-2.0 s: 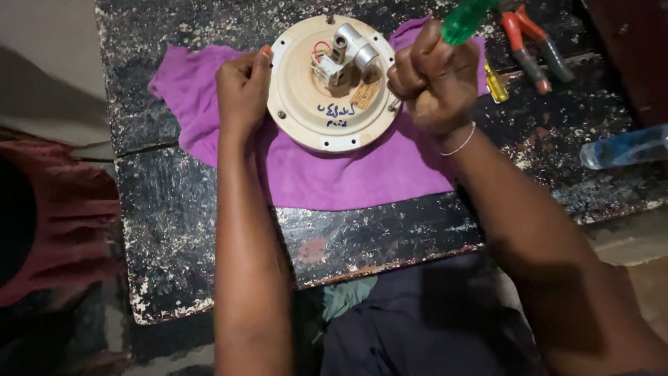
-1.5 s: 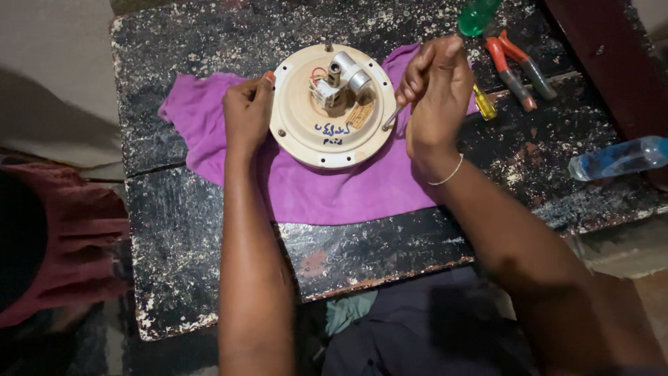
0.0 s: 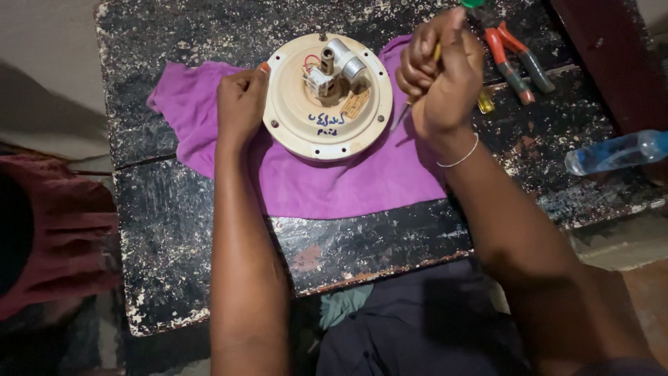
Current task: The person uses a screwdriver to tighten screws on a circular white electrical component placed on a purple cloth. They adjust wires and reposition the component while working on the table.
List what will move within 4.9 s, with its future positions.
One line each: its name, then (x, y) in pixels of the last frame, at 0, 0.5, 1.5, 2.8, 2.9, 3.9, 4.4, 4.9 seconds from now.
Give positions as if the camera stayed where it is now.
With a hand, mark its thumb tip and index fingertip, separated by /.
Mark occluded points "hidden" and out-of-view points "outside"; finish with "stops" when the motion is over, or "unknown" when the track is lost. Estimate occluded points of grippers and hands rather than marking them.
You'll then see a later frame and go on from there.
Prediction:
green-handled screwdriver with yellow shaft: (455, 25) (474, 53) (467, 49) (435, 64) (430, 62) (461, 68) (439, 85) (421, 79)
right hand: (469, 20)/(432, 62) (472, 46)/(438, 77) (462, 43)/(430, 74) (438, 74)/(415, 82) (432, 74)/(409, 95) (447, 69)/(423, 86) (428, 87)/(415, 103) (420, 86)/(406, 109)

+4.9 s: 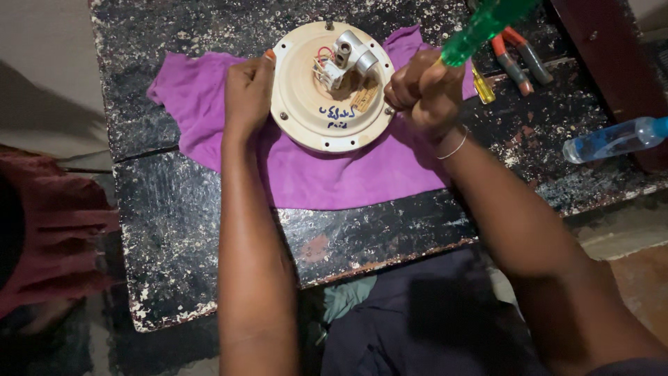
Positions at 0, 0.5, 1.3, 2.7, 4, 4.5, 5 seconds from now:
green-handled screwdriver with yellow shaft: (441, 64) (456, 30) (517, 54) (507, 41) (491, 39) (478, 40) (457, 36)
right hand: (443, 70)/(423, 95) (467, 39)/(426, 60) (524, 62)/(472, 79) (503, 49)/(462, 68) (482, 47)/(449, 63) (474, 49)/(440, 67) (446, 50)/(426, 57)

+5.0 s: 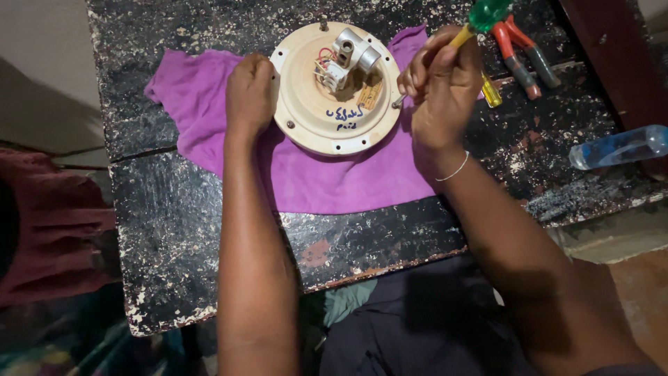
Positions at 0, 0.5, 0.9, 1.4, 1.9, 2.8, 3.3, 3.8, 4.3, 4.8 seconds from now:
green-handled screwdriver with yellow shaft: (462, 37) (451, 48) (437, 61) (464, 34) (473, 27) (492, 29) (493, 37) (491, 38) (458, 27) (464, 48)
right hand: (451, 51)/(430, 58) (459, 63)/(427, 81) (458, 65)/(436, 89) (482, 32)/(442, 71) (476, 17)/(455, 48) (501, 35)/(449, 62) (495, 49)/(445, 68) (491, 51)/(443, 66) (438, 39)/(427, 29) (445, 58)/(426, 62)

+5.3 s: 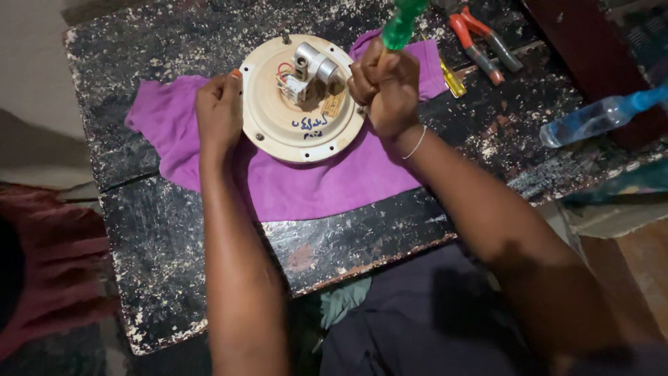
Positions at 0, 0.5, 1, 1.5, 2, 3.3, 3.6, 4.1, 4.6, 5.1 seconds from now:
green-handled screwdriver with yellow shaft: (386, 51) (411, 13) outside (445, 11) (435, 16) (418, 21) (422, 19) (427, 17) (391, 6) (390, 9)
left hand: (235, 75)/(242, 96) (233, 72)/(239, 101) (212, 71)/(214, 65) (251, 126)/(241, 73) (213, 67)/(212, 57) (240, 86)/(236, 77) (240, 96)/(239, 86) (231, 84)/(234, 85) (240, 97)/(242, 86) (238, 92)/(243, 82)
right hand: (396, 57)/(378, 82) (428, 5)/(400, 54) (452, 4)/outside (459, 28)/(453, 12) (450, 37)/(446, 21) (352, 54)/(343, 39) (429, 25)/(432, 10) (445, 32)/(436, 16) (405, 24)/outside (387, 23)/(390, 14)

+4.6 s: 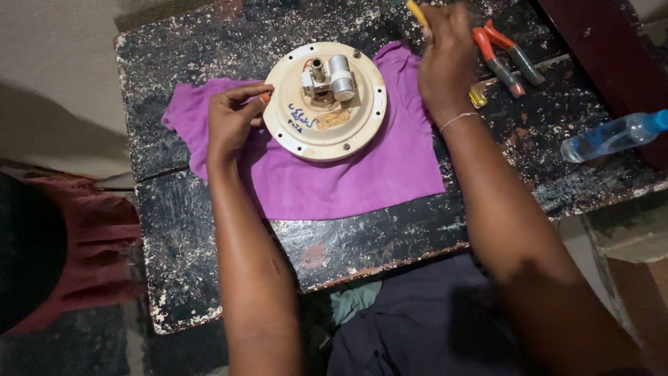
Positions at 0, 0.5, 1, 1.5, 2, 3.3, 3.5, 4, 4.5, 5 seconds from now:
green-handled screwdriver with yellow shaft: (415, 10) (415, 14) (432, 19) (426, 24) (426, 28) (425, 30) (426, 28) (425, 33) (423, 35) (414, 30)
left hand: (266, 97)/(269, 87) (265, 93)/(270, 83) (252, 75)/(261, 78) (271, 98)/(266, 98) (270, 100)/(270, 89) (261, 98)/(271, 90) (268, 101)/(272, 96) (237, 81)/(267, 92) (271, 113)/(274, 98) (272, 113)/(272, 95)
right hand: (430, 29)/(424, 4) (413, 28)/(416, 19) (436, 18)/(433, 13) (432, 20)/(428, 19) (431, 21)/(427, 19) (431, 22)/(427, 20) (430, 22)/(428, 20) (428, 23)/(427, 21) (425, 23)/(424, 23) (414, 27)/(414, 31)

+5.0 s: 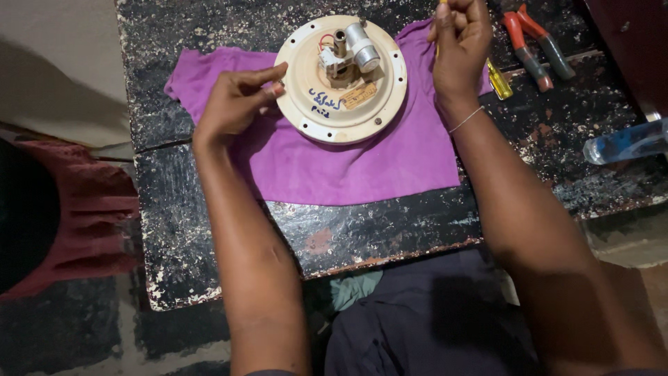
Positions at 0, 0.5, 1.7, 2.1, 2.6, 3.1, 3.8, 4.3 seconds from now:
green-handled screwdriver with yellow shaft: (443, 6) (407, 30) (410, 45) stops
left hand: (282, 88)/(283, 69) (278, 90)/(279, 69) (285, 91)/(277, 83) (283, 91)/(284, 71) (282, 98)/(274, 82) (285, 90)/(278, 68) (279, 93)/(276, 78) (281, 93)/(279, 76)
right hand: (441, 3)/(441, 8) (406, 45)/(414, 31) (407, 53)/(420, 46) stops

